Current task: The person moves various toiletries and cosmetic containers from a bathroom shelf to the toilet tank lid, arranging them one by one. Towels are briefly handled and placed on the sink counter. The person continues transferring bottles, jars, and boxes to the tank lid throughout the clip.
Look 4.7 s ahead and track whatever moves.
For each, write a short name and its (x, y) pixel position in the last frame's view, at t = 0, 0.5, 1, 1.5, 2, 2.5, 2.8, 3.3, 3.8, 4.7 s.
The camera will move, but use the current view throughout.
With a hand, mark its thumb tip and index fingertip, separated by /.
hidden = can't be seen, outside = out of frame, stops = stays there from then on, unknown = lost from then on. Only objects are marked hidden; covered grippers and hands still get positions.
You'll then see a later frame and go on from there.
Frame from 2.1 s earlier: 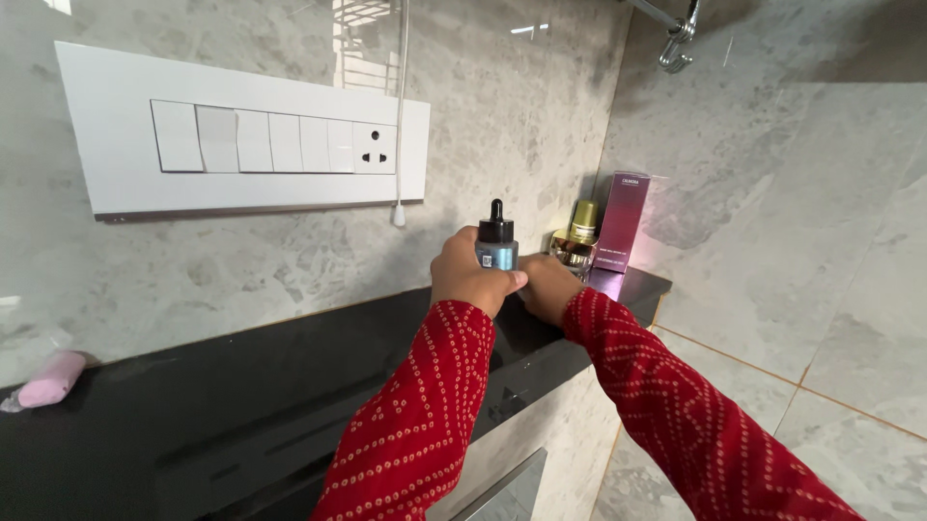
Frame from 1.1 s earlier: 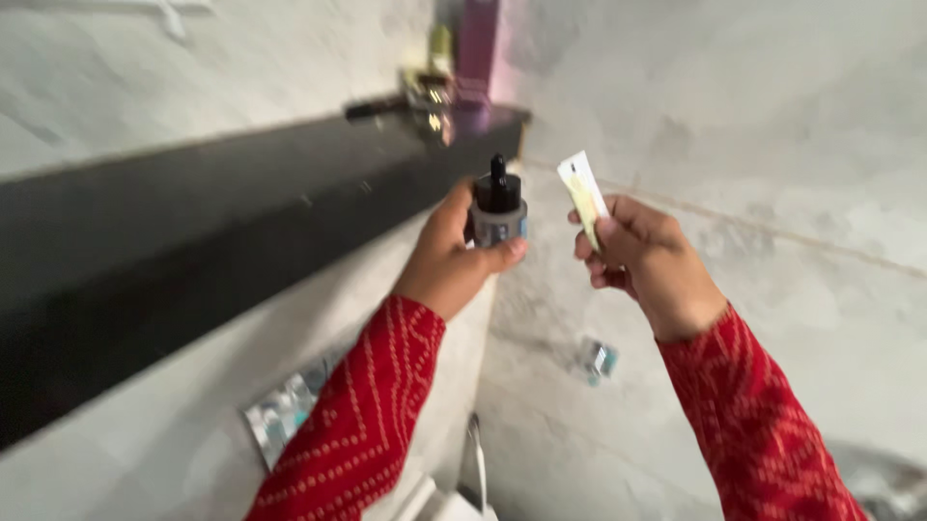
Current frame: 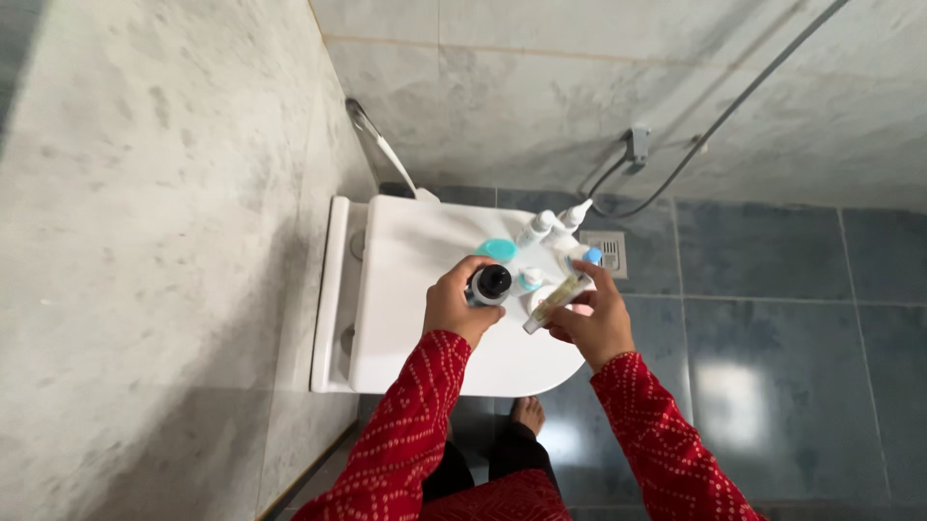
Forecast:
dropper bottle with black cap: (488, 285) (488, 295) (492, 305) (492, 302) (491, 304) (495, 302) (495, 301) (491, 295) stops
small white and yellow tube: (556, 301) (539, 328) (525, 324) (520, 313) stops
left hand: (506, 311)/(495, 268) (495, 315)/(495, 281) (493, 321)/(499, 291) (491, 317)/(498, 288) (489, 315)/(499, 290) (491, 312)/(500, 292) (489, 312)/(499, 289) (451, 232)/(465, 215) unknown
right hand: (550, 309)/(580, 263) (564, 350)/(558, 348) (540, 344)/(544, 347) (539, 339)/(541, 337) (549, 335)/(546, 333) (547, 336)/(544, 336) (593, 317)/(586, 326) (689, 217)/(681, 245) unknown

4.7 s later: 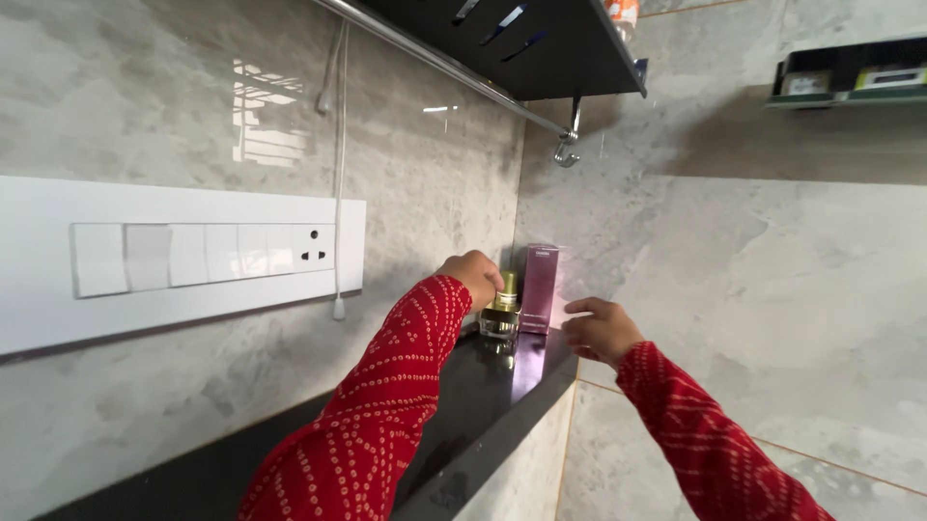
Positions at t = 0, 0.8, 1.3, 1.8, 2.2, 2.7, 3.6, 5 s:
tall purple carton: (540, 288) (540, 285) (548, 290) (648, 327) (725, 466) outside outside outside
left hand: (489, 289)/(502, 287) (508, 278)/(520, 280) (525, 271)/(534, 274) (604, 310)/(593, 294) (715, 399)/(680, 366) outside outside outside
right hand: (566, 322)/(564, 312) (523, 275)/(577, 264) (536, 273)/(566, 275) (671, 303)/(651, 294) (758, 443)/(714, 405) outside outside outside

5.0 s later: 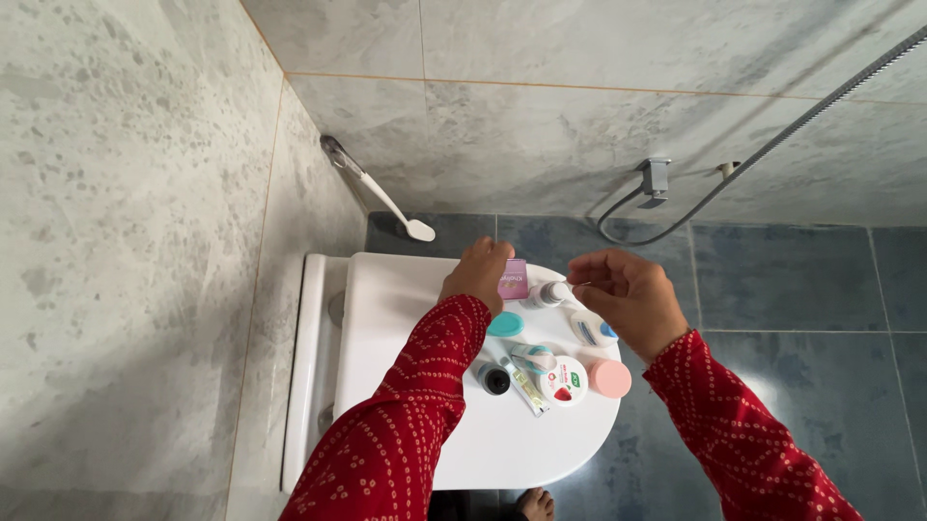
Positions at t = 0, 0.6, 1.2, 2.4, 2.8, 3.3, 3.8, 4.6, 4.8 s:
left hand: (492, 300)/(508, 257) (539, 243)/(531, 194) unknown
right hand: (579, 291)/(575, 269) (586, 268)/(575, 246) outside unknown

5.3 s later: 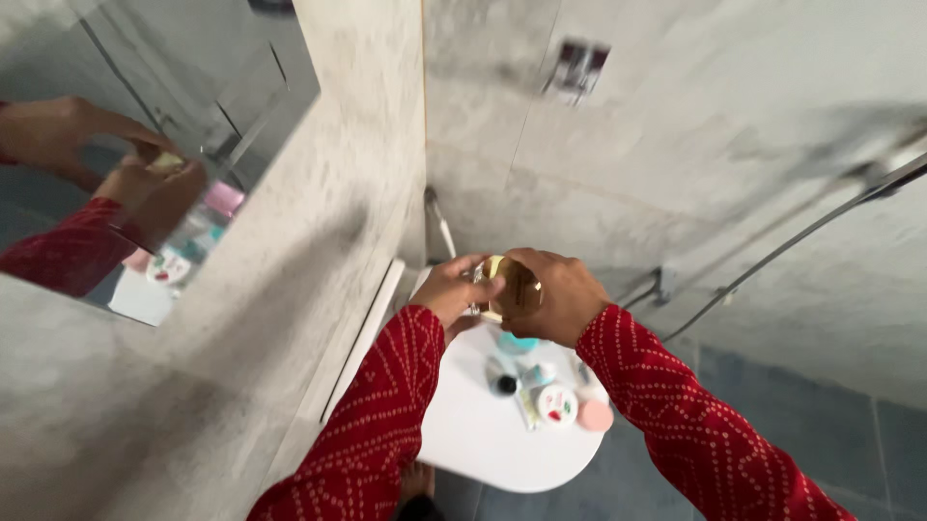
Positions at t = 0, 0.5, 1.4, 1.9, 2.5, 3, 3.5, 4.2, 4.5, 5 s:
square glass jar with gold lid: (507, 287) (484, 319) (464, 321) (465, 318) (473, 299) stops
left hand: (503, 279)/(496, 260) (441, 308)/(444, 306) (437, 324)/(442, 320) (437, 322)/(444, 317) (479, 257)/(485, 240) outside unknown
right hand: (505, 329)/(503, 264) (494, 346)/(488, 298) (476, 342)/(475, 313) (466, 348)/(475, 294) (520, 243)/(508, 230) outside unknown

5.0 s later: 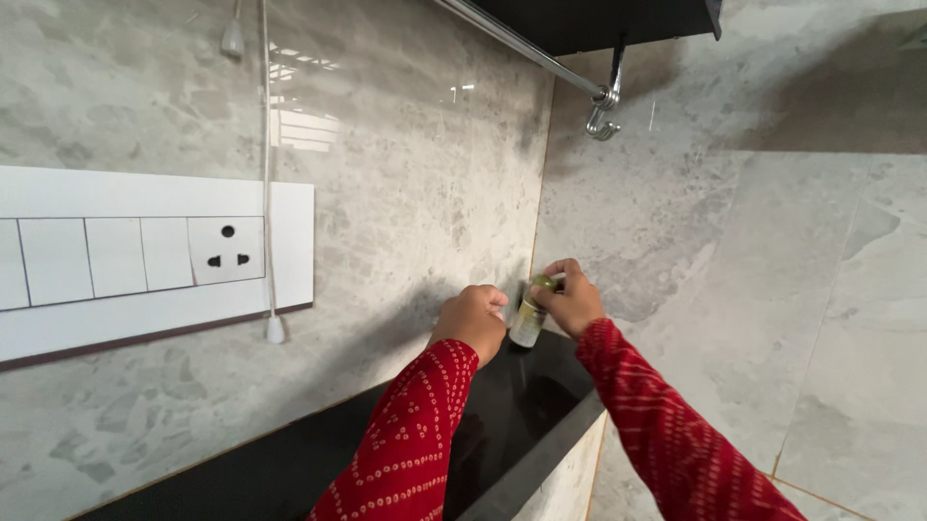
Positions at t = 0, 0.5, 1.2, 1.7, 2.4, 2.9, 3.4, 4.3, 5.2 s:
cream bottle with olive-gold cap: (532, 311) (528, 322) (482, 324) (481, 324) (558, 343) outside outside outside outside
small black bottle with white cap: hidden hidden (528, 302) (532, 306) (600, 358) outside outside outside outside
left hand: (491, 318)/(502, 301) (530, 310)/(507, 288) (502, 314)/(476, 293) (503, 313)/(484, 294) (577, 325)/(566, 297) outside outside outside outside
right hand: (533, 287)/(549, 272) (544, 284)/(520, 269) (553, 302)/(528, 271) (537, 301)/(525, 278) (619, 350)/(600, 315) outside outside outside outside

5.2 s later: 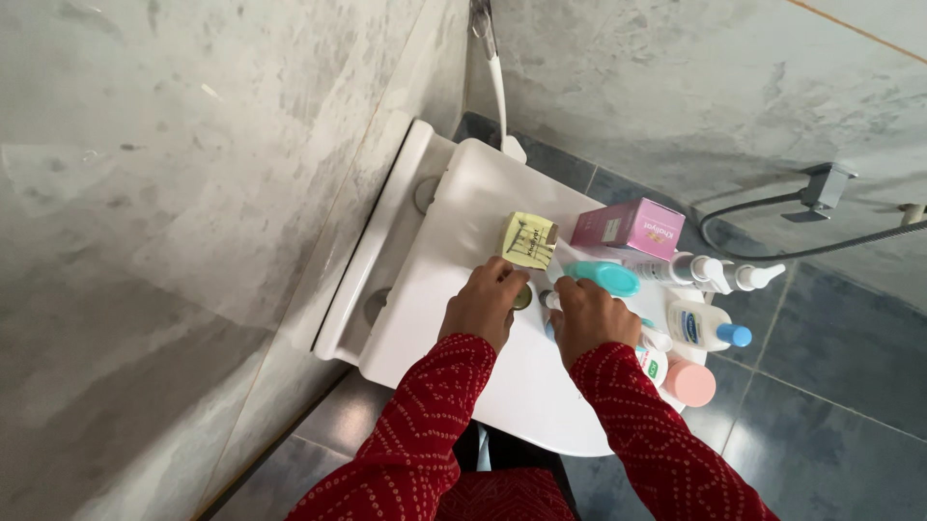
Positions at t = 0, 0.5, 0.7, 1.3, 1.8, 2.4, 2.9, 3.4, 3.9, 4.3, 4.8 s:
cream bottle with olive-gold cap: (517, 297) (525, 297) (527, 295) (547, 324) (612, 413) hidden hidden hidden hidden hidden hidden
small black bottle with white cap: (549, 300) (549, 300) (548, 300) (572, 327) (572, 327) hidden hidden hidden hidden hidden hidden
left hand: (506, 312)/(523, 281) (510, 312)/(526, 279) (506, 324)/(527, 271) (542, 301)/(549, 227) unknown
right hand: (553, 315)/(565, 298) (553, 320)/(568, 302) (538, 314)/(566, 298) (585, 265)/(586, 242) outside unknown

